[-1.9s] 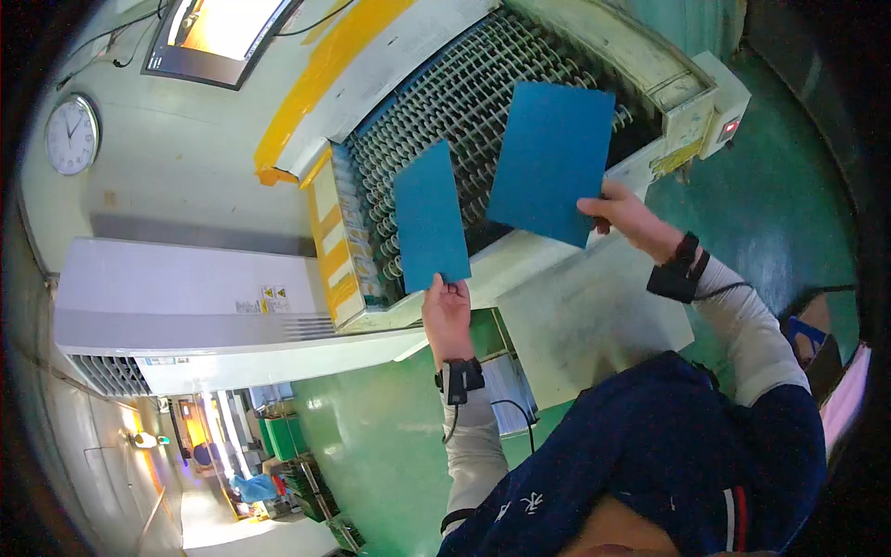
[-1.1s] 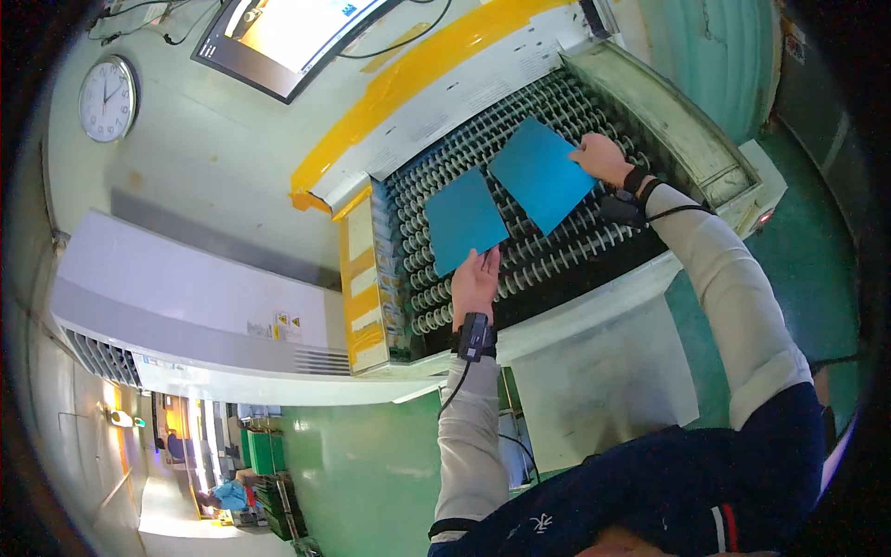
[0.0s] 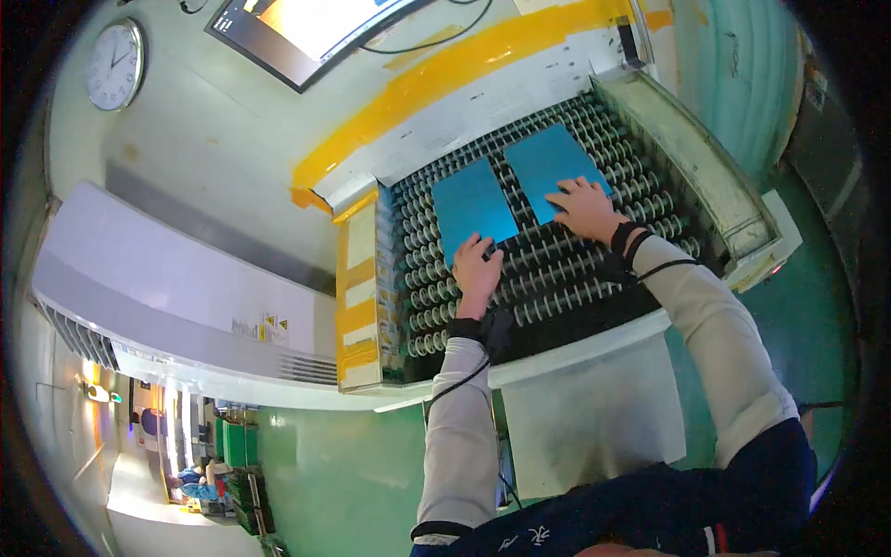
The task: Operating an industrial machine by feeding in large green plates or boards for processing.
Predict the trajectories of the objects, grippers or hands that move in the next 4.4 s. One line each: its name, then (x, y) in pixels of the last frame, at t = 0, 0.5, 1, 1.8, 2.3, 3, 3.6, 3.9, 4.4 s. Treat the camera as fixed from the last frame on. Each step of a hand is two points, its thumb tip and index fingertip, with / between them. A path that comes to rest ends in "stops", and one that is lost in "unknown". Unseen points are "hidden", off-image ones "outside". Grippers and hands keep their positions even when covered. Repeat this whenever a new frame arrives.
left hand: (498, 253)/(488, 239) (505, 295)/(501, 283) (569, 355)/(559, 337) (571, 345)/(561, 343) (570, 343)/(561, 342) (565, 349)/(555, 334) (606, 494)/(602, 494) (598, 501)/(596, 504) (598, 488)/(591, 491)
right hand: (560, 218)/(553, 198) (550, 279)/(543, 258) (581, 349)/(578, 333) (593, 325)/(580, 309) (596, 314)/(586, 298) (589, 322)/(575, 305) (641, 475)/(643, 471) (634, 493)/(638, 485) (634, 490)/(635, 485)

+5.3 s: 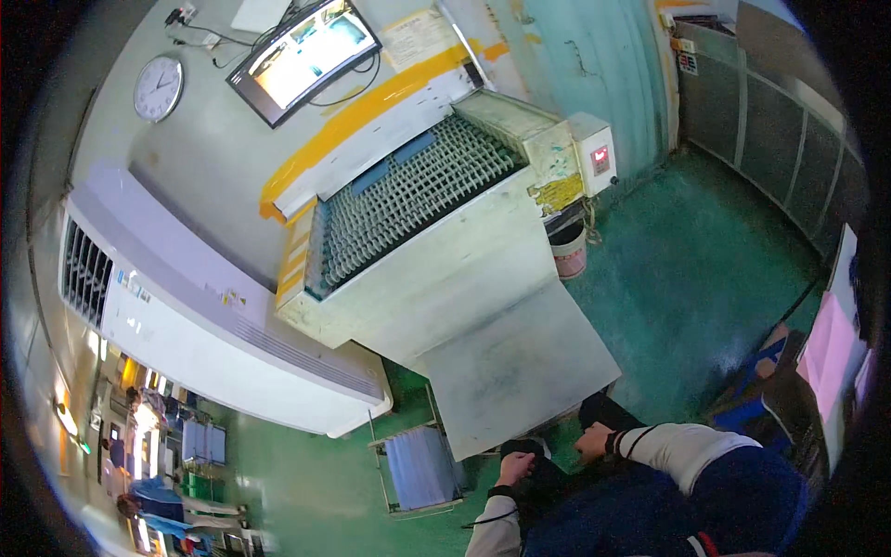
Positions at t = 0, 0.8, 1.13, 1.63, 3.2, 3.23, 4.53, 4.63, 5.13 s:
large green circuit board: hidden hidden hidden (226, 510) (352, 456) (350, 457) (398, 246) (404, 233) (403, 205)
left hand: (534, 453)/(532, 459) (535, 455)/(528, 461) (543, 446)/(539, 450) (545, 454)/(544, 452) (387, 487)/(391, 467) (389, 486)/(392, 469) (404, 270)/(412, 268) (418, 258)/(428, 257) (434, 262)/(424, 259)
right hand: (582, 458)/(584, 451) (579, 447)/(582, 443) (585, 435)/(585, 430) (588, 443)/(589, 437) stops

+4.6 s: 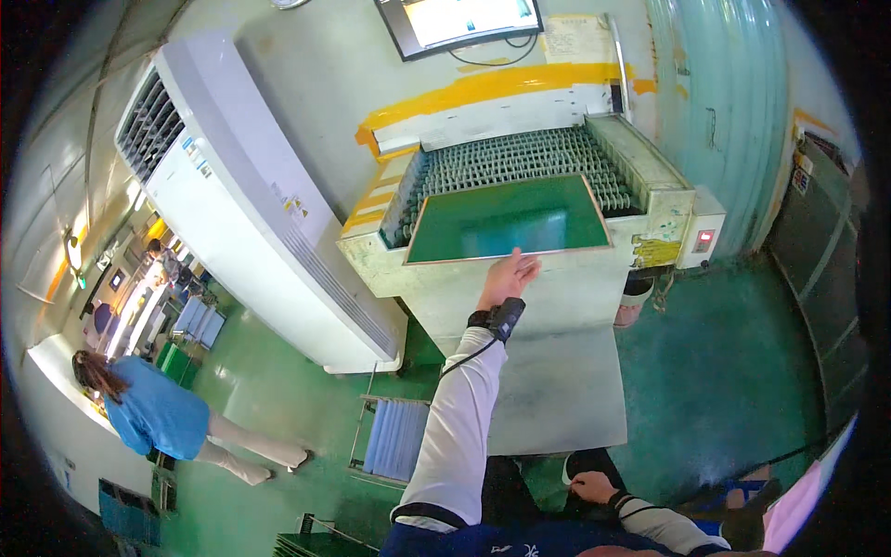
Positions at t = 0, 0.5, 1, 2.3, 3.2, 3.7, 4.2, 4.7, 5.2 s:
large green circuit board: (507, 220) (514, 192) (519, 169) (488, 168) (488, 168) (488, 168) (488, 168) hidden hidden
left hand: (511, 250)/(520, 253) (521, 260)/(512, 252) (541, 217)/(526, 201) (508, 475)/(510, 484) (490, 474)/(491, 483) (446, 503)/(452, 510) (450, 501)/(459, 505) (449, 500)/(461, 503) (431, 539)/(447, 539)
right hand: (571, 487)/(572, 486) (569, 487)/(569, 488) (565, 496)/(566, 500) (570, 476)/(573, 474) (548, 498)/(547, 491) (529, 510)/(530, 504) (541, 504)/(541, 501) (508, 503)/(512, 499) (510, 463)/(518, 461)

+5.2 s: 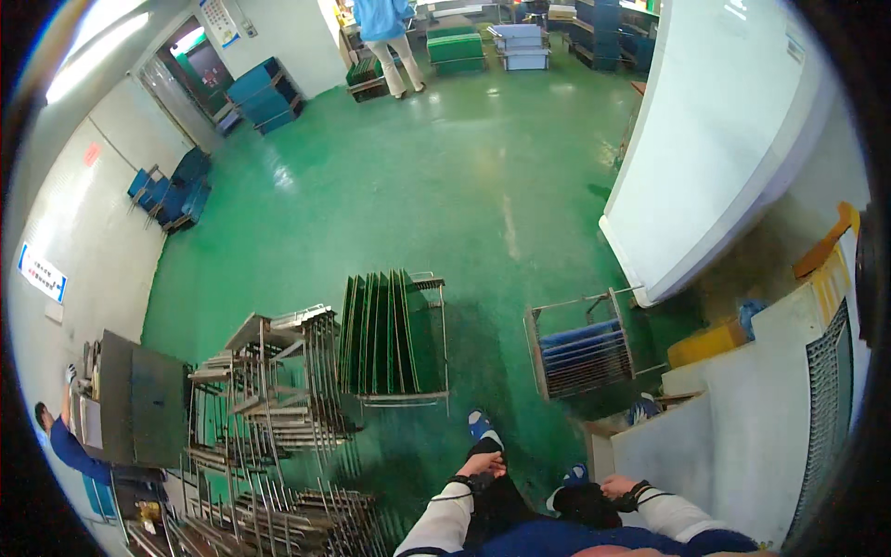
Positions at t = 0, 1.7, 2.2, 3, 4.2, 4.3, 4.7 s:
metal rack of green boards: (390, 337) (390, 337) (390, 337) (390, 337) (419, 332) (427, 328) (454, 312)
left hand: (500, 452)/(503, 462) (397, 371)/(409, 373) (395, 403)/(417, 414) (392, 418)/(407, 422) (388, 403)/(394, 399) (389, 401)/(395, 399) (374, 376)/(385, 378)
right hand: (598, 488)/(599, 493) (514, 327)/(520, 330) (479, 276)/(487, 279) (436, 272)/(439, 266) (490, 263)/(486, 265) (504, 261)/(500, 263) (562, 265)/(558, 268)

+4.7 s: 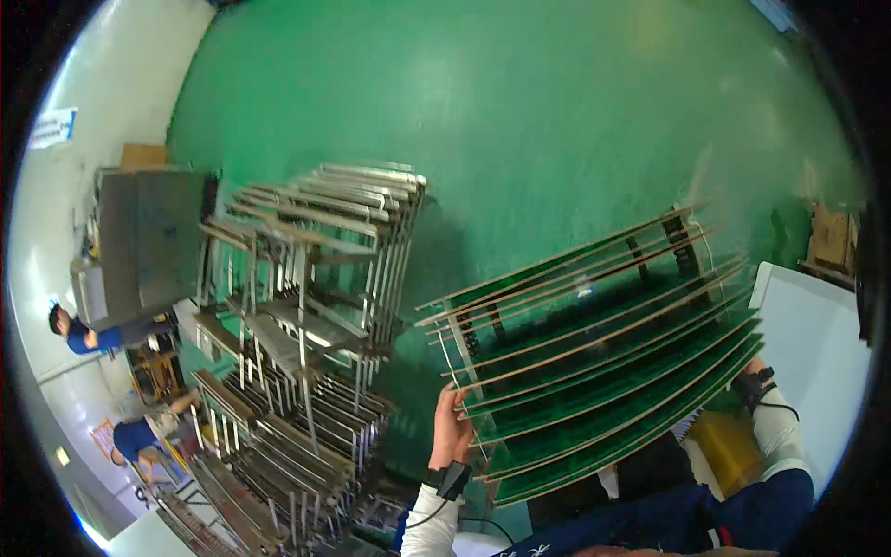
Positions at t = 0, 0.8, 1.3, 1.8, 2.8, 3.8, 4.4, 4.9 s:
metal rack of green boards: (592, 351) (607, 463) (603, 477) (589, 538) (589, 531) outside stops
left hand: (448, 391)/(461, 389) (463, 416)/(472, 410) (571, 396)/(580, 388) (661, 507)/(657, 506) (660, 530)/(660, 525) outside (549, 505)/(543, 510) (560, 513)/(555, 514)
right hand: (719, 345)/(714, 339) (636, 516)/(640, 507) (577, 530)/(586, 525) outside/(534, 554) outside outside outside outside

